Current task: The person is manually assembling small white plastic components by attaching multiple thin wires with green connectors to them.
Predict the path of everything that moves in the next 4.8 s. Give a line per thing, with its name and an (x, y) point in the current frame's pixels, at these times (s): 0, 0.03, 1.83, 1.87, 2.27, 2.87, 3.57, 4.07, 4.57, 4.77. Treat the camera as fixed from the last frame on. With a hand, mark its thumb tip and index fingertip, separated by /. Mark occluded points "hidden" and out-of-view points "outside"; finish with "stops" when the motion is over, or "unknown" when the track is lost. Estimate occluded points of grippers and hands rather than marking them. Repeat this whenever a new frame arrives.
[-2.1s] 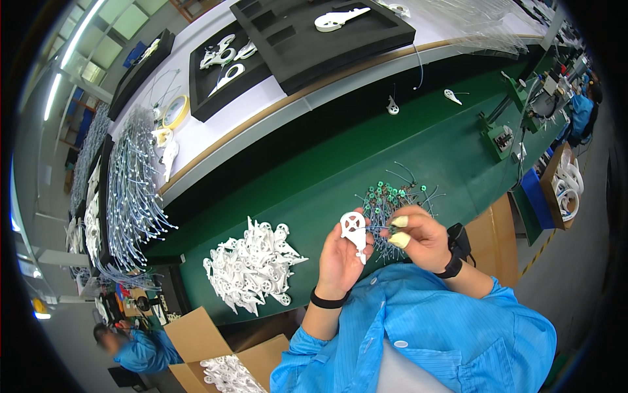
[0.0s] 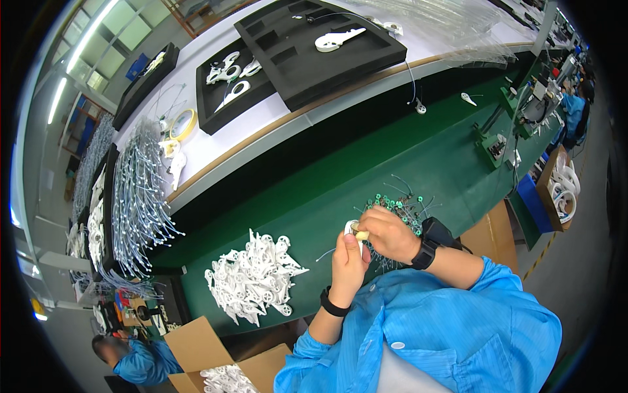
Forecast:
white plastic teardrop part: (353, 232) (354, 233) (323, 229) (321, 229) (318, 241) (307, 196) stops
thin wire with green connector: (331, 251) (330, 252) (315, 250) (314, 248) (310, 256) hidden hidden hidden hidden hidden
left hand: (348, 234)/(362, 232) (348, 234)/(361, 232) (329, 230)/(340, 231) (325, 231)/(341, 234) (313, 234)/(338, 238) (280, 240)/(289, 235) (251, 252)/(255, 250) (335, 257)/(337, 256) (326, 257)/(331, 255) (324, 258)/(328, 257)
right hand: (367, 233)/(361, 230) (367, 234)/(361, 230) (341, 230)/(342, 225) (342, 230)/(341, 225) (337, 235)/(326, 219) (344, 244)/(334, 232) (321, 306)/(302, 295) (358, 304)/(357, 295) (348, 306)/(350, 291) (347, 304)/(346, 287)

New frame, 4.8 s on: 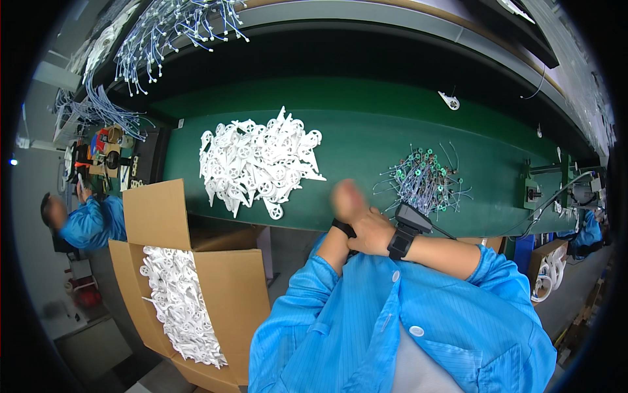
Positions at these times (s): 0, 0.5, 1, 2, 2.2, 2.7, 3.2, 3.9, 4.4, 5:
thin wire with green connector: hidden hidden hidden hidden hidden hidden hidden hidden (448, 167) (468, 191)
left hand: (344, 181)/(350, 182) (344, 184)/(348, 183) (354, 175)/(359, 174) (341, 162)/(348, 160) (339, 157)/(347, 156) (329, 149)/(337, 148) (333, 139)/(340, 139) (251, 176)/(259, 177) (196, 171)/(201, 172) (269, 160)/(259, 161)
right hand: (354, 242)/(359, 223) (352, 240)/(359, 233) (359, 230)/(361, 232) (353, 230)/(357, 223) (352, 228)/(358, 219) (358, 222)/(354, 206) (356, 221)/(353, 203) (453, 178)/(454, 177) (454, 176)/(456, 178) (481, 189)/(477, 189)

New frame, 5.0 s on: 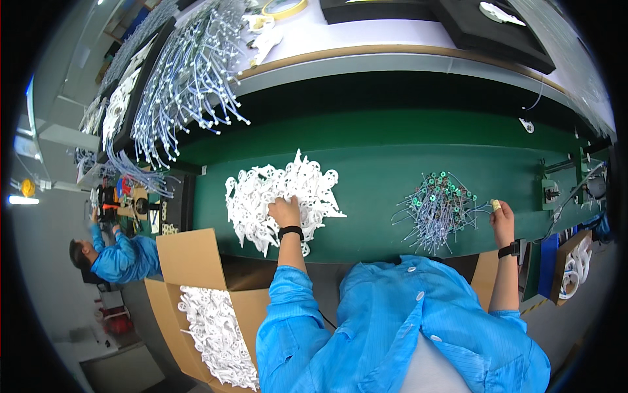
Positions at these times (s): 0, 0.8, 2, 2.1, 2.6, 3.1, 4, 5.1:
white plastic teardrop part: hidden (507, 231) (592, 240) (594, 241) (589, 237) (578, 225) (583, 218) (516, 205)
thin wire with green connector: (484, 206) (566, 236) (600, 246) (599, 253) (593, 249) (591, 238) (583, 227) (492, 227)
left hand: (292, 200)/(282, 202) (403, 214)/(404, 207) (444, 233)/(442, 206) (446, 236)/(443, 205) (441, 236)/(438, 204) (433, 228)/(430, 198) (436, 226)/(431, 197) (397, 206)/(412, 218)
right hand: (496, 202)/(492, 202) (479, 235)/(484, 214) (454, 236)/(459, 224) (453, 234)/(459, 220) (447, 234)/(452, 216) (445, 230)/(453, 213) (442, 224)/(443, 212) (423, 214)/(418, 203)

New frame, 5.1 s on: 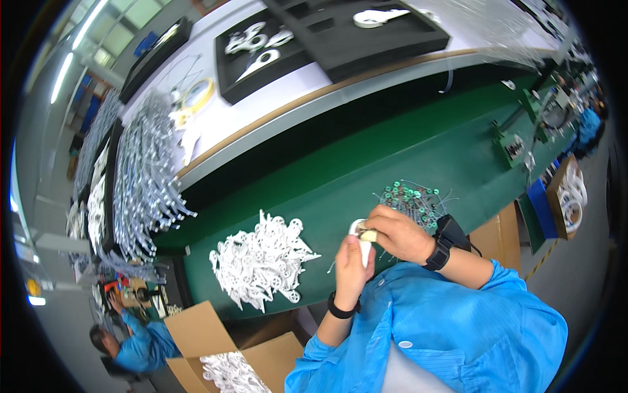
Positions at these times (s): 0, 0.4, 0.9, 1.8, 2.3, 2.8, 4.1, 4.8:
white plastic teardrop part: (361, 238) (319, 237) (342, 172) (460, 106) stops
thin wire with green connector: (333, 265) (298, 259) (316, 165) (415, 120) stops
white plastic teardrop part: hidden hidden hidden hidden (322, 256) (373, 245) (366, 235) (363, 242)
thin wire with green connector: hidden hidden hidden hidden (403, 229) (398, 241) (389, 231) (379, 227)
left hand: (348, 235)/(368, 240) (352, 235)/(353, 231) (304, 235)/(303, 233) (275, 242)/(266, 247) (323, 257)/(319, 247) (380, 242)/(381, 237) (383, 241)/(377, 227) (371, 248)/(371, 242)
right hand: (375, 234)/(366, 227) (363, 234)/(360, 230) (373, 170)/(377, 166) (397, 212)/(395, 211) (408, 228)/(409, 228) (410, 235)/(399, 230) (378, 235)/(374, 234) (390, 226)/(387, 215)

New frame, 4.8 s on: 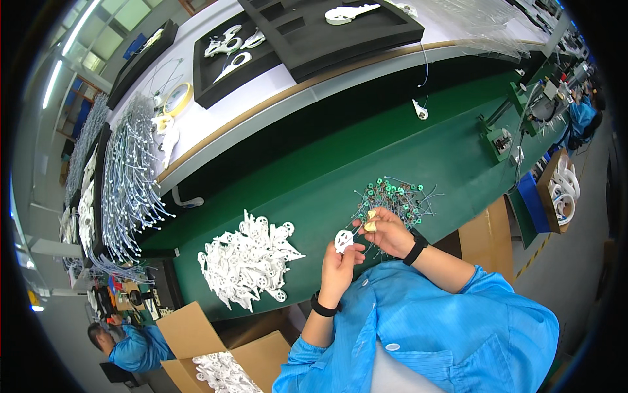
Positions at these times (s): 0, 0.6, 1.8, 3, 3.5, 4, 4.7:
white plastic teardrop part: (343, 241) (348, 238) (349, 246) (340, 247) (355, 141) stops
thin wire with green connector: (360, 225) (329, 245) (350, 242) (340, 240) (347, 130) stops
white plastic teardrop part: hidden hidden hidden hidden (286, 251) (282, 251) (348, 243)
thin wire with green connector: hidden hidden hidden hidden hidden (418, 191) (443, 193)
left hand: (350, 246)/(351, 241) (347, 242)/(346, 226) (343, 248)/(354, 241) (316, 241)/(337, 248) (287, 241)/(274, 247) (275, 250)/(268, 243) (328, 237)/(359, 226)
right hand: (369, 224)/(366, 213) (363, 239)/(359, 230) (365, 242)/(357, 242) (336, 239)/(336, 232) (425, 175)/(428, 173) (422, 194)/(419, 185) (461, 183)/(461, 172)

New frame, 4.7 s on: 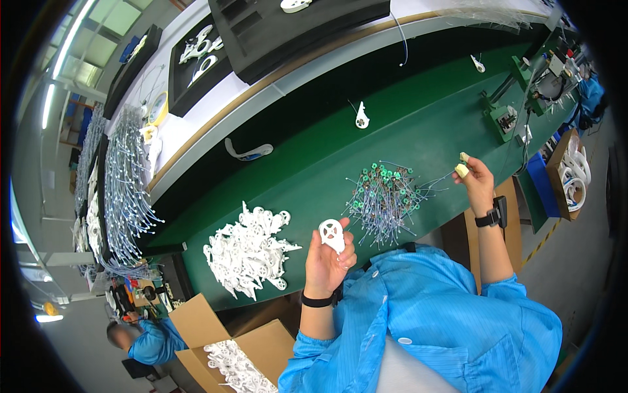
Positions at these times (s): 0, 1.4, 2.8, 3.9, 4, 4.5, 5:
white plastic teardrop part: (333, 236) (342, 227) (332, 233) (329, 227) (327, 232) (323, 239) (315, 231)
thin wire with green connector: (440, 179) (321, 238) (328, 226) (331, 225) (327, 227) (319, 229) (313, 224)
left hand: (312, 231)/(344, 219) (329, 232)/(346, 211) (310, 233)/(346, 229) (319, 234)/(341, 227) (306, 232)/(340, 232) (304, 232)/(337, 247) (299, 226)/(323, 227)
right hand: (459, 168)/(460, 156) (353, 234)/(349, 220) (344, 235)/(337, 225) (345, 232)/(339, 225) (342, 232)/(334, 224) (333, 234)/(322, 230) (316, 225)/(313, 217)

